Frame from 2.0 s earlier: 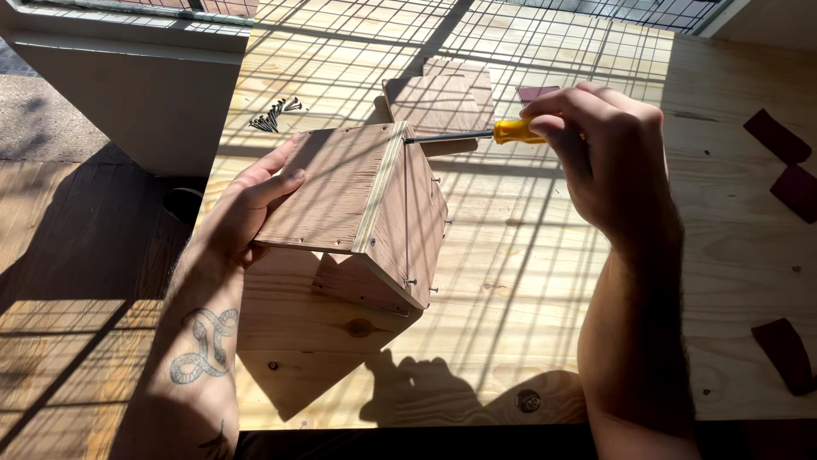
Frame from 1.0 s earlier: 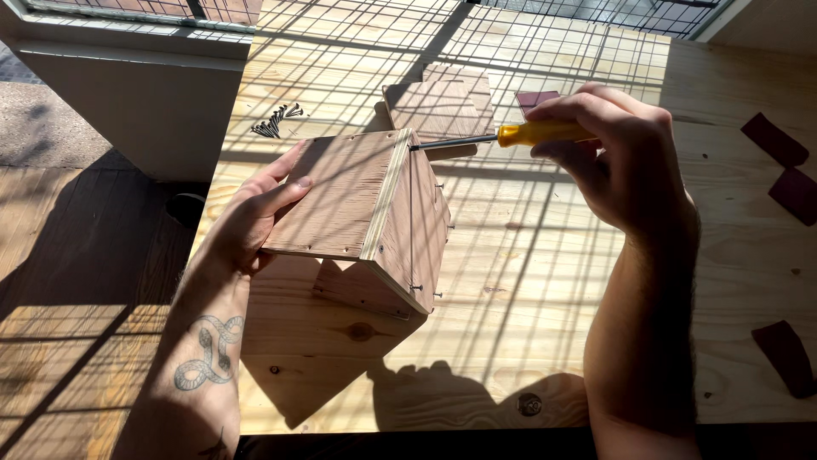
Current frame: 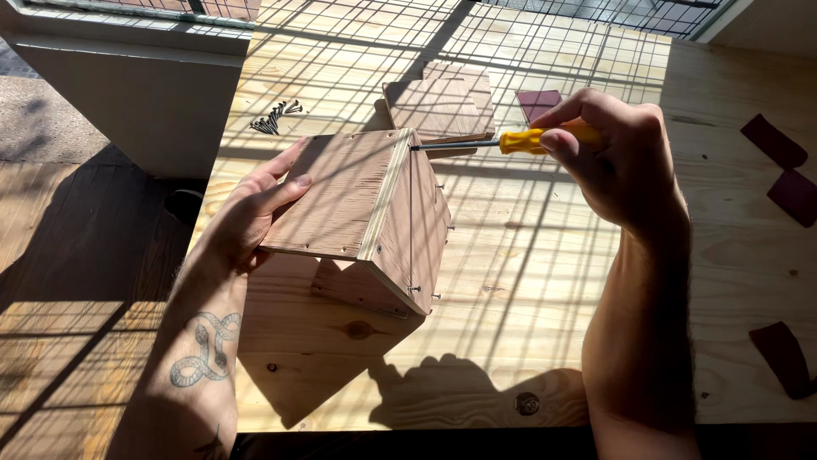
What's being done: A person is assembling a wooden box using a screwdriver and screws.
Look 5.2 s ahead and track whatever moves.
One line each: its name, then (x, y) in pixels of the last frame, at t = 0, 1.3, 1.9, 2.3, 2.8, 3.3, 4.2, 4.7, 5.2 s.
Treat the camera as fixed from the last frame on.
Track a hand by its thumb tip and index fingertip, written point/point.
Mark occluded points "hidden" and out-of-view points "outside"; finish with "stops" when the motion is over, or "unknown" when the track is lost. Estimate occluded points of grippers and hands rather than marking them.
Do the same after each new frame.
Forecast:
yellow-handled screwdriver: (508, 143) (505, 133) (502, 145) (502, 142) (501, 145) (499, 139) (554, 87) (540, 135) (563, 119)
L-shaped plywood box assembly: (382, 213) (378, 209) (377, 213) (376, 212) (375, 211) (374, 208) (384, 208) (482, 215) (523, 237)
square plywood panel with drilled holes: (357, 286) (357, 286) (357, 286) (357, 286) (357, 286) (357, 286) (357, 286) (357, 286) (373, 256)
left hand: (307, 178)/(311, 139) (305, 179)/(309, 139) (305, 180)/(310, 140) (305, 179)/(311, 139) (303, 178)/(309, 138) (303, 176)/(308, 137) (290, 180)/(304, 142) (393, 226)/(446, 186) (420, 261)/(389, 199)
right hand: (543, 135)/(544, 127) (529, 134)/(534, 112) (533, 154)/(535, 128) (533, 151)/(533, 125) (529, 151)/(534, 131) (525, 149)/(530, 124) (527, 141)/(524, 134) (519, 177)/(532, 177) (561, 126)/(554, 123)

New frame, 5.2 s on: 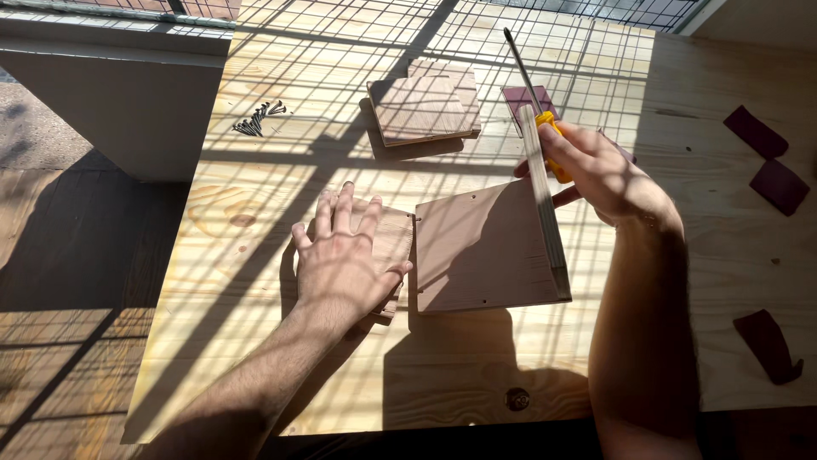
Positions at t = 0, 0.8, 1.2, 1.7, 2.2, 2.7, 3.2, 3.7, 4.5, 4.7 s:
yellow-handled screwdriver: (544, 118) (567, 100) (553, 110) (498, 113) (506, 122) (495, 125) (493, 130) (473, 144) (449, 153) (448, 152)
L-shaped plywood box assembly: (508, 236) (490, 205) (461, 202) (455, 247) (457, 233) (433, 221) (424, 221) (404, 225) (394, 231) (396, 231)
square plywood panel with drilled holes: (359, 259) (306, 244) (306, 244) (306, 244) (292, 232) (286, 191) (247, 203) (288, 191) (329, 215) (339, 206)
left hand: (407, 262)/(375, 201) (412, 243)/(379, 204) (381, 172)/(411, 130) (494, 183)/(531, 184) (353, 240)/(308, 179) (299, 180)/(265, 120) (175, 154)/(270, 137) (278, 161)/(294, 167) (308, 188)/(301, 171) (323, 204)/(303, 157)
right hand: (543, 125)/(534, 122) (557, 100)/(539, 126) (550, 113)/(538, 140) (505, 156)/(482, 150) (514, 131)/(468, 146) (494, 130)/(453, 146) (487, 171)/(480, 164) (435, 193)/(460, 180) (409, 195)/(436, 192) (407, 197)/(433, 193)

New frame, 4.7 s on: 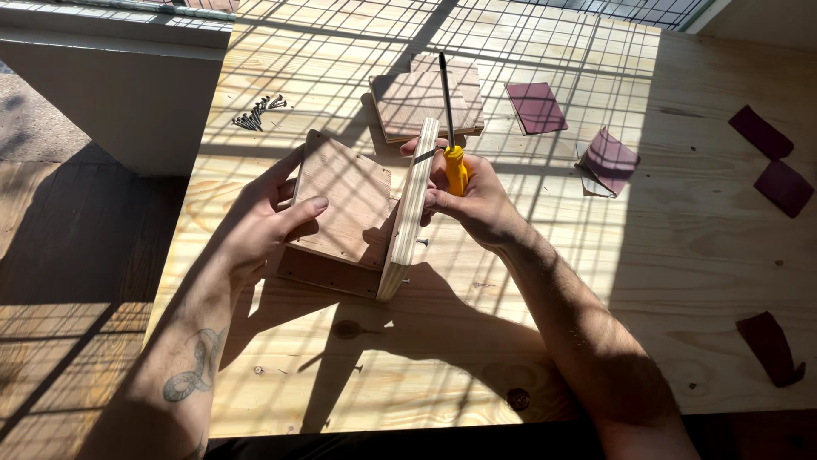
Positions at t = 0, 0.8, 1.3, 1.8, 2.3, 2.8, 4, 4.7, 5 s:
yellow-handled screwdriver: (453, 148) (451, 149) (450, 149) (455, 147) (452, 147) (453, 148) (454, 149) (450, 148) (514, 106)
square plywood panel with drilled holes: (341, 202) (350, 172) (355, 178) (321, 155) (331, 160) (329, 164) (329, 173) stops
left hand: (324, 200)/(304, 152) (335, 203)/(319, 132) (343, 213)/(337, 201) (309, 168)/(287, 185) (325, 192)/(321, 188) (313, 195)/(309, 190) (363, 195)/(313, 184) (354, 201)/(315, 188) (353, 203)/(318, 190)
right hand: (410, 193)/(437, 189) (408, 194)/(430, 191) (411, 196)/(432, 194) (419, 204)/(444, 191) (414, 207)/(441, 191) (417, 204)/(430, 174) (417, 207)/(442, 191) (417, 206)/(443, 191) (486, 153)/(497, 159)

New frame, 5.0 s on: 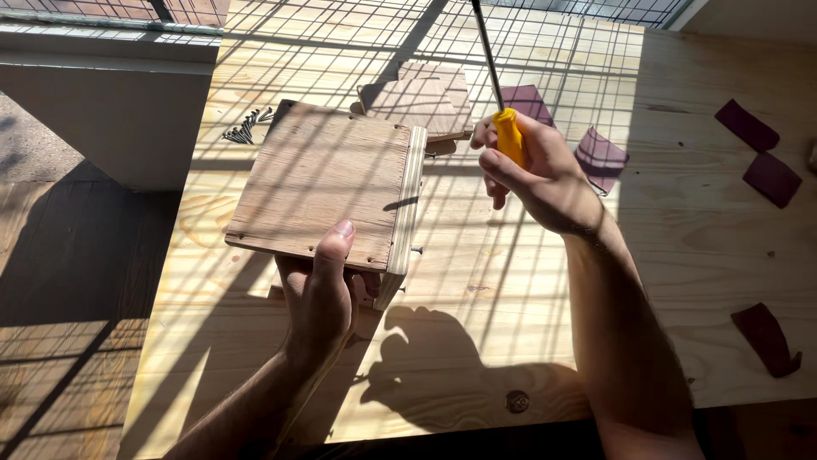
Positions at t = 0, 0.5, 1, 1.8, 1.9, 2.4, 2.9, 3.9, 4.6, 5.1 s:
yellow-handled screwdriver: (503, 112) (523, 269) (519, 278) (503, 269) (497, 273) (493, 280) (492, 281) (486, 294) stops
L-shaped plywood box assembly: (403, 224) (400, 223) (400, 222) (390, 217) (385, 218) stops
square plywood panel with drilled holes: (322, 184) (321, 183) (321, 181) (318, 171) stops
left hand: (349, 214)/(313, 201) (347, 214)/(322, 202) (343, 222)/(328, 198) (331, 209)/(307, 182) (327, 205)/(304, 180) (327, 205)/(309, 187) (326, 206)/(312, 203) (325, 207)/(309, 208) (325, 207)/(314, 208) (326, 206)/(318, 225)
right hand: (477, 159)/(489, 164) (526, 271)/(529, 272) (522, 285)/(528, 279) (502, 284)/(513, 265) (495, 283)/(508, 270) (515, 282)/(506, 263) (518, 290)/(508, 266) (507, 321)/(524, 305) (507, 312)/(517, 292) (508, 316)/(517, 299)

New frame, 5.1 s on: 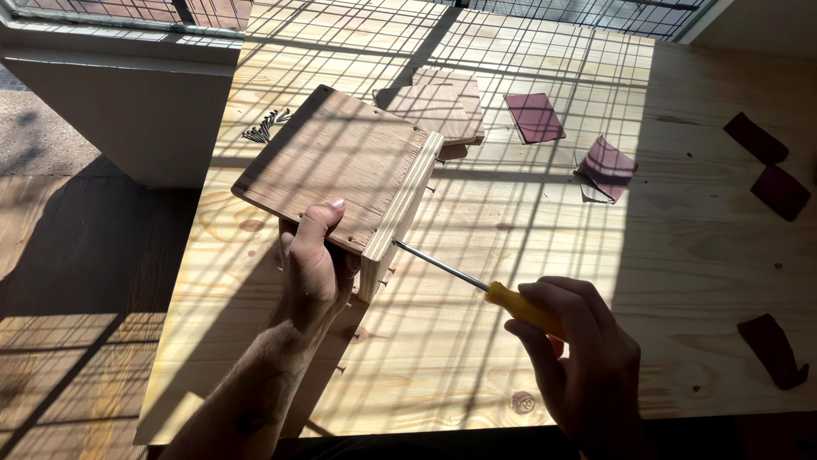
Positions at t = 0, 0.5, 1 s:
left hand: (341, 205)/(333, 223) (340, 205)/(330, 210) (339, 204)/(326, 202)

